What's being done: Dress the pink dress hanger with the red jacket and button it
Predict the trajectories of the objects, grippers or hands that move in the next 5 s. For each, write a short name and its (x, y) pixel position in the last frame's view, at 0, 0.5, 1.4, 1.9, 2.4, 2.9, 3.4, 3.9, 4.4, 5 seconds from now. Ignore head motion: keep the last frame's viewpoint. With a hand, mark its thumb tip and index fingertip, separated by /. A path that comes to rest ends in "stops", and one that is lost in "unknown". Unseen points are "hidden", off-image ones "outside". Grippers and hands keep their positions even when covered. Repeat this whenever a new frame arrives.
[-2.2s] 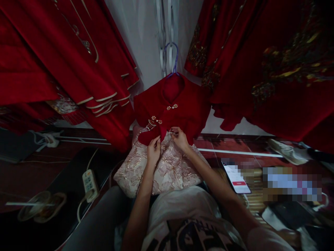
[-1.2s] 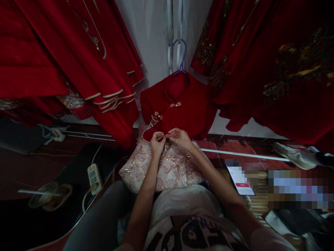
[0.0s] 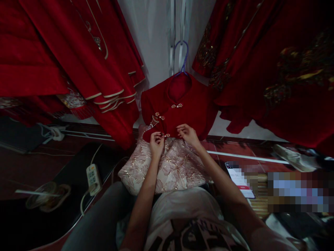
red jacket: (179, 112) (179, 112) (180, 111) (182, 111) (182, 112) (186, 113) (187, 114) (187, 95) (187, 114) (150, 129)
pink brocade dress: (168, 166) (168, 166) (168, 166) (168, 166) (168, 166) (168, 166) (168, 166) (168, 166) (172, 151) (174, 149)
left hand: (163, 137)/(161, 134) (166, 137)/(165, 135) (159, 119)/(160, 119) (162, 117)/(161, 117) (177, 109)/(176, 106) (179, 108)/(179, 106) (175, 101)/(173, 92) (140, 87)/(141, 82) (146, 118)/(144, 117) (154, 92)/(152, 98)
right hand: (178, 131)/(176, 129) (169, 137)/(170, 134) (175, 138)/(173, 136) (175, 138)/(173, 136) (181, 144)/(178, 142) (183, 145)/(180, 143) (178, 92)/(178, 86) (203, 91)/(212, 91) (220, 90)/(220, 98) (220, 88)/(218, 91)

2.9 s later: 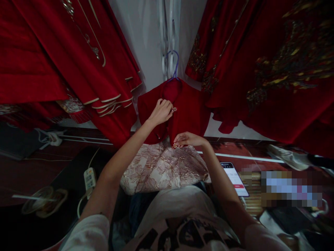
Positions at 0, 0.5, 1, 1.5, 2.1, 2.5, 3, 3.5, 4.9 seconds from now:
red jacket: (173, 115) (174, 116) (175, 99) (175, 116) (142, 131) stops
pink brocade dress: (164, 167) (164, 167) (164, 167) (167, 152) (169, 150) (165, 158) (169, 158) (167, 158) (167, 152)
left hand: (172, 111)/(172, 109) (168, 104)/(166, 96) (136, 93)/(136, 87) (142, 121)/(140, 120) (148, 96)/(147, 102) (148, 119)/(147, 123) (178, 119)/(177, 122) (176, 121)/(175, 124) (148, 96)/(149, 98)
right hand: (177, 145)/(174, 144) (170, 96)/(171, 91) (194, 95)/(202, 94) (208, 93)/(210, 101) (209, 92)/(208, 95) (203, 119)/(206, 122) (205, 99)/(206, 100) (220, 103)/(221, 103) (201, 92)/(202, 93)

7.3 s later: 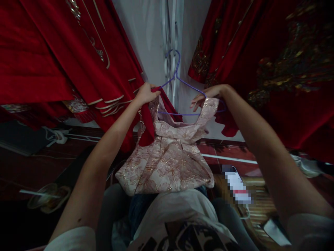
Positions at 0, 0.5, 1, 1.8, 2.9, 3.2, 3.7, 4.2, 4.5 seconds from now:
red jacket: (147, 120) (162, 105) (175, 102) (175, 105) (174, 115) (174, 116) (174, 114) (174, 117) (174, 118)
left hand: (158, 93)/(158, 91) (155, 92)/(156, 89) (155, 96)/(154, 89) (150, 103)/(149, 100) (170, 119)/(172, 117) (172, 118)/(173, 117) (175, 118)/(175, 118) (169, 125)/(173, 129) (165, 132)/(164, 131)
right hand: (191, 104)/(194, 107) (179, 112)/(179, 116) (207, 90)/(206, 87) (198, 108)/(200, 104) (173, 114)/(175, 111) (173, 115)/(174, 112) (173, 116)/(176, 110) (182, 127)/(185, 121) (177, 130)/(183, 128)

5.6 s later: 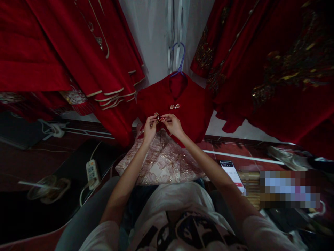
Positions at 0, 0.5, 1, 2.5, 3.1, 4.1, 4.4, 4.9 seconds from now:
left hand: (156, 121)/(156, 117) (159, 121)/(159, 115) (160, 119)/(160, 117) (158, 131)/(150, 120) (160, 129)/(156, 121) (158, 136)/(155, 134) (160, 137)/(157, 133) (160, 137)/(159, 135)
right hand: (164, 121)/(162, 118) (165, 119)/(162, 116) (162, 117)/(161, 115) (168, 135)/(172, 134) (170, 133)/(174, 131) (165, 135)/(165, 133) (162, 133)/(161, 131) (163, 133)/(162, 132)

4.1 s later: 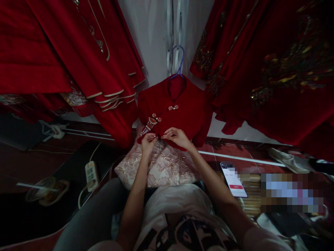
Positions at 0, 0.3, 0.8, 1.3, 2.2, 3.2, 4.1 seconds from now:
left hand: (157, 137)/(154, 135) (159, 138)/(157, 135) (159, 138)/(159, 136) (156, 137)/(154, 134) (161, 138)/(161, 137) (160, 118)/(160, 118) (176, 110)/(179, 111)
right hand: (165, 137)/(165, 134) (161, 135)/(161, 133) (162, 135)/(161, 133) (168, 135)/(170, 132) (165, 137)/(166, 135) (171, 142)/(169, 138) (172, 130)/(173, 131)

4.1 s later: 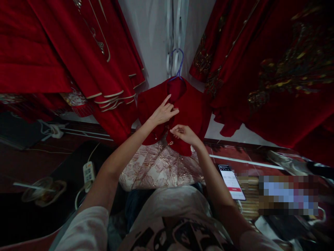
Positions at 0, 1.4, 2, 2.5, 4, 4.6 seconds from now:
red jacket: (175, 114) (173, 114) (138, 131) stops
pink brocade dress: (163, 166) (165, 150) (166, 148) (163, 157) (164, 154) (166, 155)
left hand: (175, 112)/(178, 112) (136, 106)/(133, 104) (144, 94)/(145, 94) (161, 114)/(161, 115) (175, 120)/(175, 121) (164, 106)/(166, 107)
right hand: (170, 131)/(172, 133) (207, 95)/(205, 108) (211, 93)/(210, 95) (194, 117)/(193, 117) (220, 101)/(219, 102) (200, 96)/(200, 96)

